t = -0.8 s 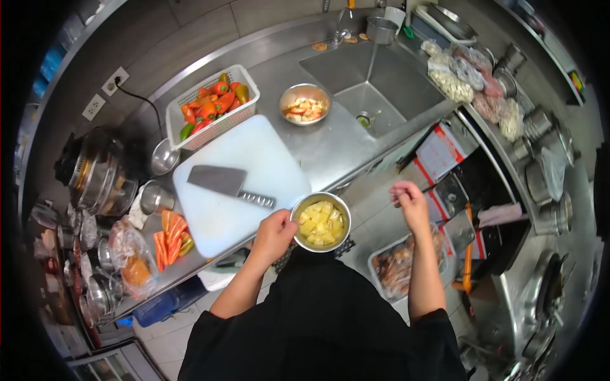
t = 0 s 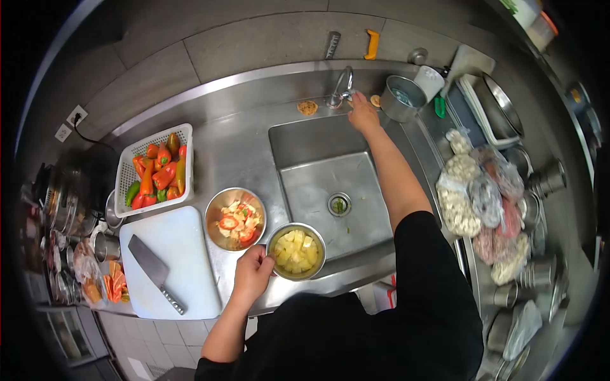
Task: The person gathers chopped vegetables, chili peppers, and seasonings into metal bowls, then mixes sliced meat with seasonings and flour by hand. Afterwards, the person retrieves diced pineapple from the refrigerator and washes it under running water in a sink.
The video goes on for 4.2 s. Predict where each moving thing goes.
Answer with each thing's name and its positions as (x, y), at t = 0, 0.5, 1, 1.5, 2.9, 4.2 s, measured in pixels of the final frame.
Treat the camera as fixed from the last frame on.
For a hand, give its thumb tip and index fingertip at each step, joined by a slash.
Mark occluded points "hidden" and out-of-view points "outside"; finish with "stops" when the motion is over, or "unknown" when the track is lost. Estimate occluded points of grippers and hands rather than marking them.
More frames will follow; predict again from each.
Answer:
small steel cup of diced pineapple: (296, 251) (338, 141) (347, 138) (338, 129) (328, 135) (346, 128)
left hand: (272, 252)/(265, 262) (323, 142)/(322, 149) (324, 131)/(327, 142) (320, 126)/(335, 122) (325, 113)/(306, 117) (324, 125)/(341, 124)
right hand: (351, 110)/(354, 94) (367, 121)/(365, 112) (358, 127)/(357, 122) (345, 125)/(344, 114) (328, 120)/(318, 119) (360, 107)/(355, 105)

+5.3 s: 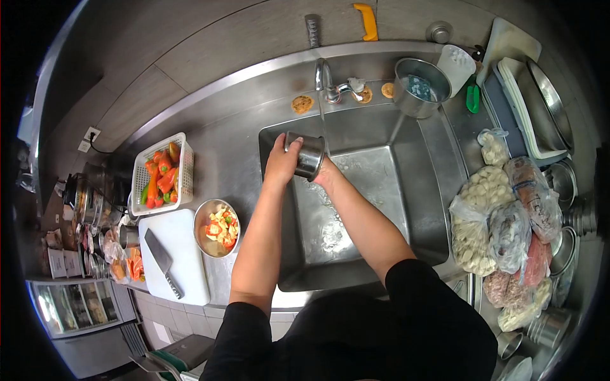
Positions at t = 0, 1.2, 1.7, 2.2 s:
small steel cup of diced pineapple: (305, 156) (291, 191) (242, 287) (211, 344)
left hand: (297, 137)/(283, 134) (268, 190)/(288, 178) (217, 282)/(232, 266) (203, 351)/(201, 337)
right hand: (300, 138)/(290, 139) (292, 145)/(293, 142) (348, 93)/(359, 91) (358, 130)/(364, 125)

